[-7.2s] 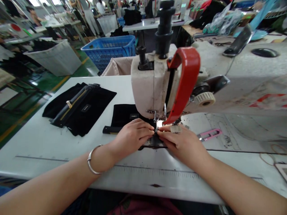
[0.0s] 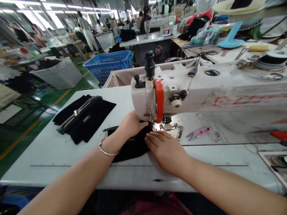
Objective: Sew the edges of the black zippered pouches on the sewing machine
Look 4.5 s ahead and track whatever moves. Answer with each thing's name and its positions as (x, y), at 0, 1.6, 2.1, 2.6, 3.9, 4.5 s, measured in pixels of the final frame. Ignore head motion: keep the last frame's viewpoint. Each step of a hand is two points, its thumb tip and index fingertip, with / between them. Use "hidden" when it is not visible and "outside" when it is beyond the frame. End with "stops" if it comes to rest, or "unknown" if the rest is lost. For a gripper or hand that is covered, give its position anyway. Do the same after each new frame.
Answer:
black zippered pouch: (130, 143) (131, 137) stops

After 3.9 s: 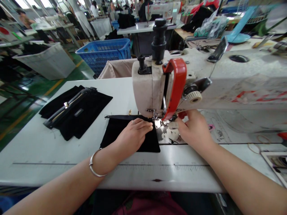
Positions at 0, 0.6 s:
right hand: (175, 114)/(176, 115) (175, 139)/(167, 133)

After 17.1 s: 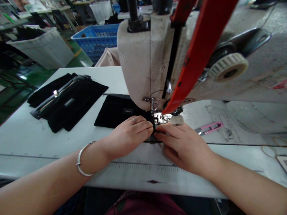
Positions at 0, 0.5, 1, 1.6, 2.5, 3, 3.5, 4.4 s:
black zippered pouch: (123, 113) (123, 113) (124, 107) (122, 101) (136, 154) (135, 152) (137, 145) (136, 153)
left hand: (152, 135)/(154, 133) (148, 139)/(154, 136) (148, 126)/(152, 127) (147, 116)/(152, 119) (137, 131)/(151, 121) (144, 136)/(153, 131) (156, 200)/(155, 144) (123, 165)/(134, 153)
right hand: (166, 144)/(155, 137) (164, 143)/(155, 134) (162, 137)/(156, 127) (160, 133)/(154, 123) (159, 138)/(150, 125) (160, 139)/(153, 129) (164, 168)/(158, 163) (158, 192)/(151, 184)

